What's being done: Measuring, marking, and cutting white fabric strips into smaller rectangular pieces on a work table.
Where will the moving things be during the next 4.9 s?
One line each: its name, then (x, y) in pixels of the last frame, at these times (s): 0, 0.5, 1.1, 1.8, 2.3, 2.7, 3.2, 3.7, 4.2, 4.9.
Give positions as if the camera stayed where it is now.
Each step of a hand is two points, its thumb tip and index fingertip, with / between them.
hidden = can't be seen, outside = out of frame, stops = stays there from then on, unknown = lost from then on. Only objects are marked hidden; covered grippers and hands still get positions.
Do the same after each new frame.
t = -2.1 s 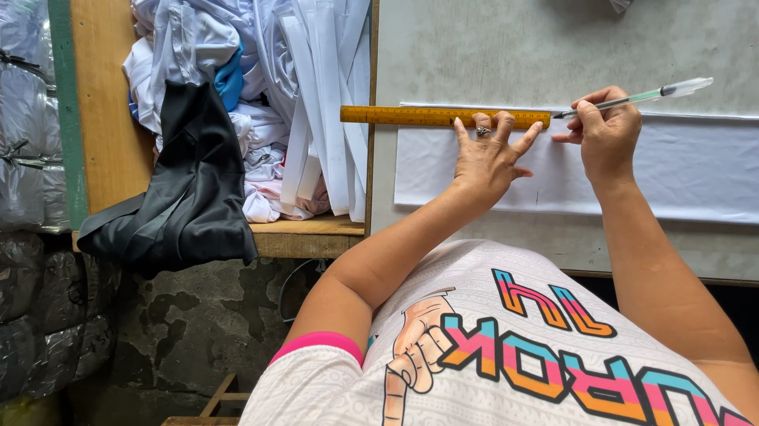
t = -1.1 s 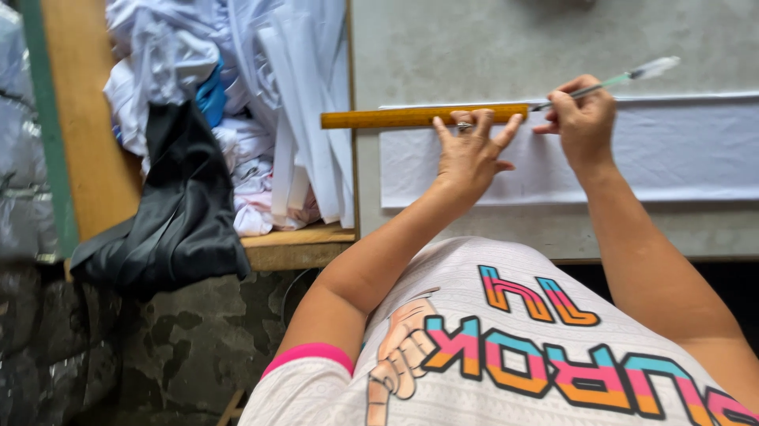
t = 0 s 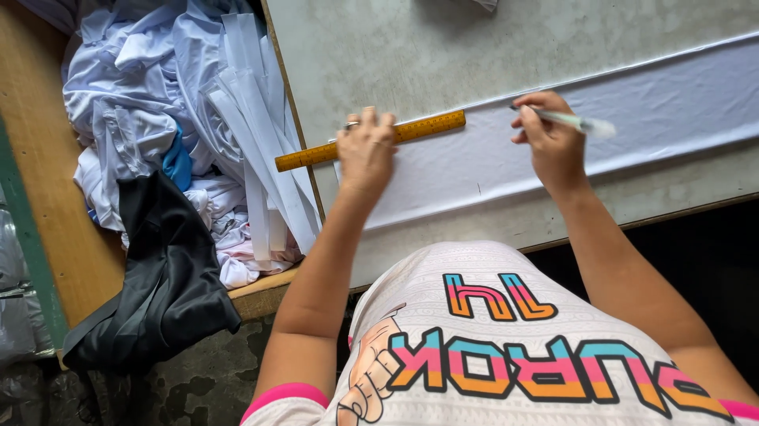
yellow wooden ruler: (371, 141) (328, 122) (469, 179) (472, 169) stops
clear ballpoint pen: (562, 118) (563, 212) (512, 257) (512, 253) (510, 260) (534, 245) (511, 145) (498, 160) (534, 202) (507, 219)
left hand: (392, 148)/(391, 123) (336, 133)/(323, 128) (455, 173)/(448, 138) (471, 188)/(464, 131) (472, 201)/(462, 130) (473, 202)/(462, 131) (469, 202)/(460, 131) (468, 205)/(460, 133) (470, 203)/(459, 133) (457, 206)/(442, 145)
right hand: (525, 109)/(515, 107) (539, 189)/(524, 186) (490, 247)/(498, 234) (490, 245)/(496, 234) (490, 249)/(492, 241) (519, 225)/(513, 209) (494, 134)/(494, 123) (483, 152)/(479, 141) (506, 202)/(507, 206) (482, 227)/(499, 213)

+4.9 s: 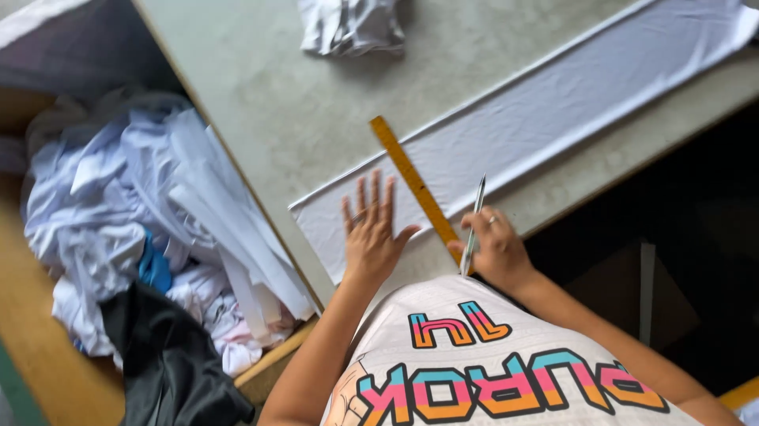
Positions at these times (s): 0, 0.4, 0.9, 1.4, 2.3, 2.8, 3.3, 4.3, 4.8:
yellow wooden ruler: (421, 194) (431, 191) (568, 8) outside outside outside outside hidden hidden
clear ballpoint pen: (473, 226) (503, 233) (625, 66) outside (645, 6) outside outside hidden hidden
black-handled tailor's scissors: hidden hidden outside outside outside outside outside (534, 291) (487, 276)
left hand: (421, 229)/(390, 178) (394, 245)/(363, 207) (399, 228)/(354, 206) (404, 219)/(354, 219) (377, 229)/(332, 230) (385, 236)/(345, 245) (389, 230)/(349, 235) (384, 246)/(348, 209) (422, 227)/(395, 183)
right hand: (452, 240)/(463, 223) (489, 246)/(494, 236) (605, 77)/(611, 61) outside (649, 22)/outside outside (755, 43)/outside (555, 328)/(546, 335) (519, 296)/(505, 326)

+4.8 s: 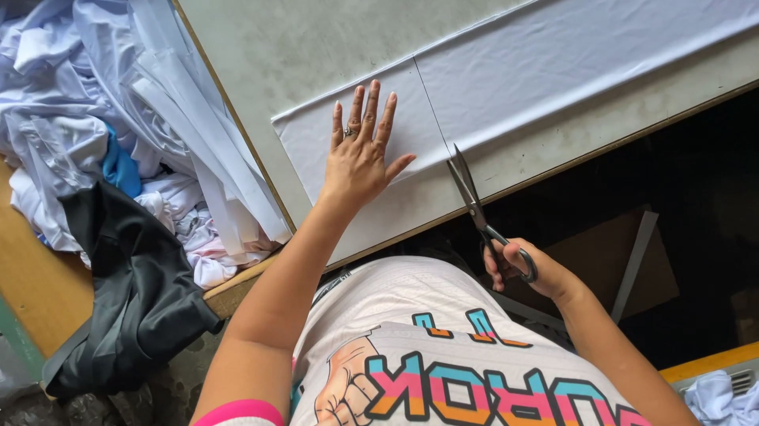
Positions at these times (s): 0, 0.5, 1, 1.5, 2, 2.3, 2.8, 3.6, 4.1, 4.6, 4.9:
black-handled tailor's scissors: (480, 220) (471, 205) (471, 203) (472, 204) (468, 191) (464, 183) (457, 165) (450, 144) (446, 129) (462, 161) (455, 242)
left hand: (417, 157)/(394, 99) (425, 160)/(404, 97) (436, 161)/(414, 93) (436, 160)/(412, 93) (435, 162)/(410, 92) (434, 164)/(409, 92) (432, 166)/(408, 93) (431, 167)/(408, 94) (431, 167)/(409, 94) (369, 97)/(332, 46) (352, 150)/(346, 101)
right hand: (511, 246)/(489, 276) (476, 236)/(475, 259) (473, 238)/(487, 253) (473, 236)/(481, 257) (472, 228)/(482, 242) (463, 209)/(478, 241) (457, 192)/(470, 227) (446, 170)/(467, 206) (441, 149)/(460, 187) (465, 190)/(479, 222) (466, 273)/(477, 292)

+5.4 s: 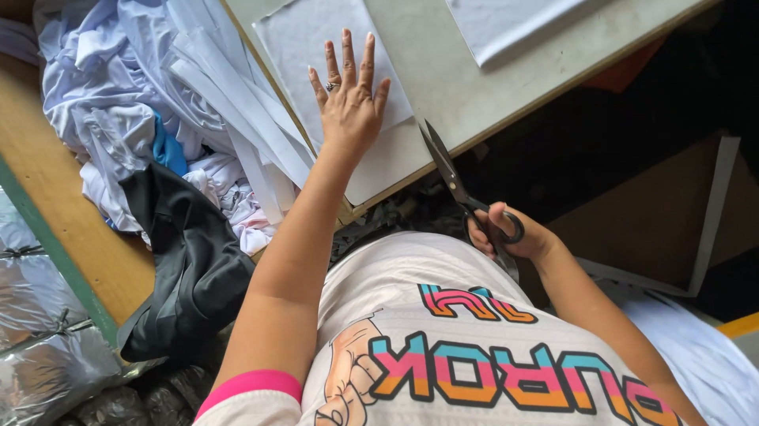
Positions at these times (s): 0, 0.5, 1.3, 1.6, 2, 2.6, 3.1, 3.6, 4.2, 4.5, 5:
black-handled tailor's scissors: (460, 193) (455, 187) (427, 171) (420, 170) (424, 177) (413, 162) (415, 151) (413, 143) (407, 123) (409, 124) (408, 106)
small white fabric rectangle: (330, 66) (332, 71) (329, 73) (332, 83) (337, 86) (341, 94) (348, 103) (351, 106) (353, 111) stops
left hand: (387, 79)/(369, 37) (390, 81)/(373, 41) (389, 89)/(372, 48) (391, 97)/(375, 56) (396, 106)/(374, 63) (400, 119)/(377, 74) (405, 135)/(384, 87) (387, 105)/(363, 60) (388, 115)/(368, 70) (389, 121)/(370, 74) (389, 124)/(371, 78)
right hand: (501, 208)/(486, 243) (496, 195)/(482, 236) (471, 178)/(444, 228) (464, 178)/(435, 227) (466, 186)/(441, 232) (452, 175)/(427, 220) (451, 160)/(424, 208) (449, 151)/(421, 202) (448, 135)/(414, 187) (446, 136)/(423, 186) (447, 114)/(425, 167)

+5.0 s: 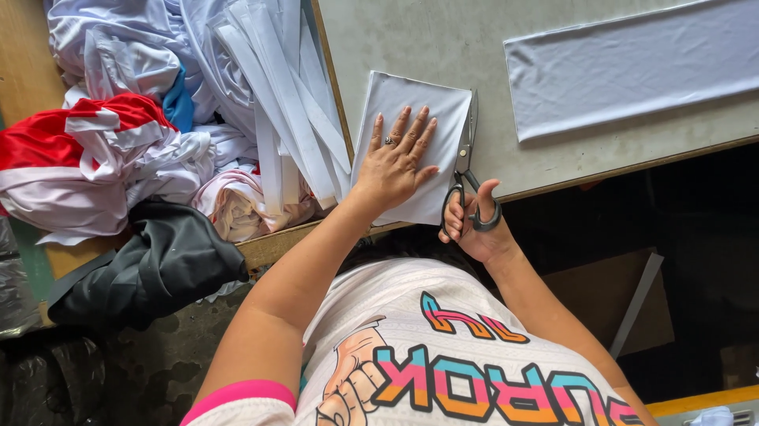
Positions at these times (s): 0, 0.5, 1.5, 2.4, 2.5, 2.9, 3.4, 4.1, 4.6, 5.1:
black-handled tailor's scissors: (464, 160) (511, 181) (487, 253) (467, 258) (467, 256) (473, 251) (470, 247) (465, 240) (462, 240) (460, 230)
small white fabric rectangle: (410, 148) (415, 141) (437, 106) (432, 117) (436, 114) (430, 125) (429, 129) (426, 130) stops
left hand: (439, 168)/(436, 123) (425, 173)/(452, 133) (443, 195)/(450, 175) (437, 183)/(439, 179) (441, 166)/(446, 153) (444, 155)/(442, 112) (450, 172)/(442, 130) (451, 171)/(446, 131) (449, 170)/(457, 138) (450, 175)/(457, 141)
right hand: (497, 179)/(460, 215) (539, 206)/(500, 237) (518, 282)/(490, 305) (507, 278)/(474, 308) (506, 278)/(473, 308) (512, 276)/(475, 306) (512, 267)/(466, 300) (504, 263)/(453, 292) (494, 269)/(458, 295) (496, 256)/(449, 284)

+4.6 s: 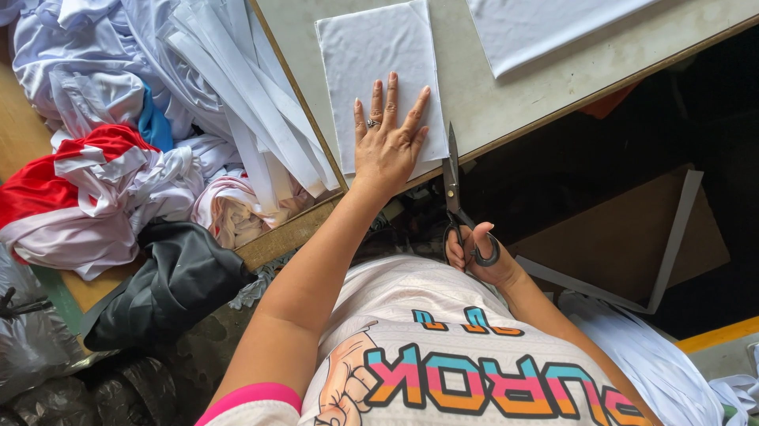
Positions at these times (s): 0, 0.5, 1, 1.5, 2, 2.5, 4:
black-handled tailor's scissors: (453, 199) (450, 189) (449, 178) (446, 162) (447, 144) (447, 105) outside
long white fabric strip: (551, 24) (551, 24) (551, 24) (551, 24) (551, 24) (551, 24) outside
small white fabric rectangle: (381, 88) (382, 92) (381, 90) (381, 99) (382, 104) (381, 102) outside
left hand: (425, 127)/(426, 89) (428, 133)/(428, 93) (428, 133)/(426, 92) (428, 144)/(417, 99) (427, 151)/(415, 104) (426, 154)/(414, 108) (536, 18)/outside
right hand: (491, 222)/(461, 257) (492, 208)/(451, 247) (490, 197)/(445, 237) (481, 178)/(445, 220) (478, 155)/(449, 200) (485, 115)/(450, 170) outside

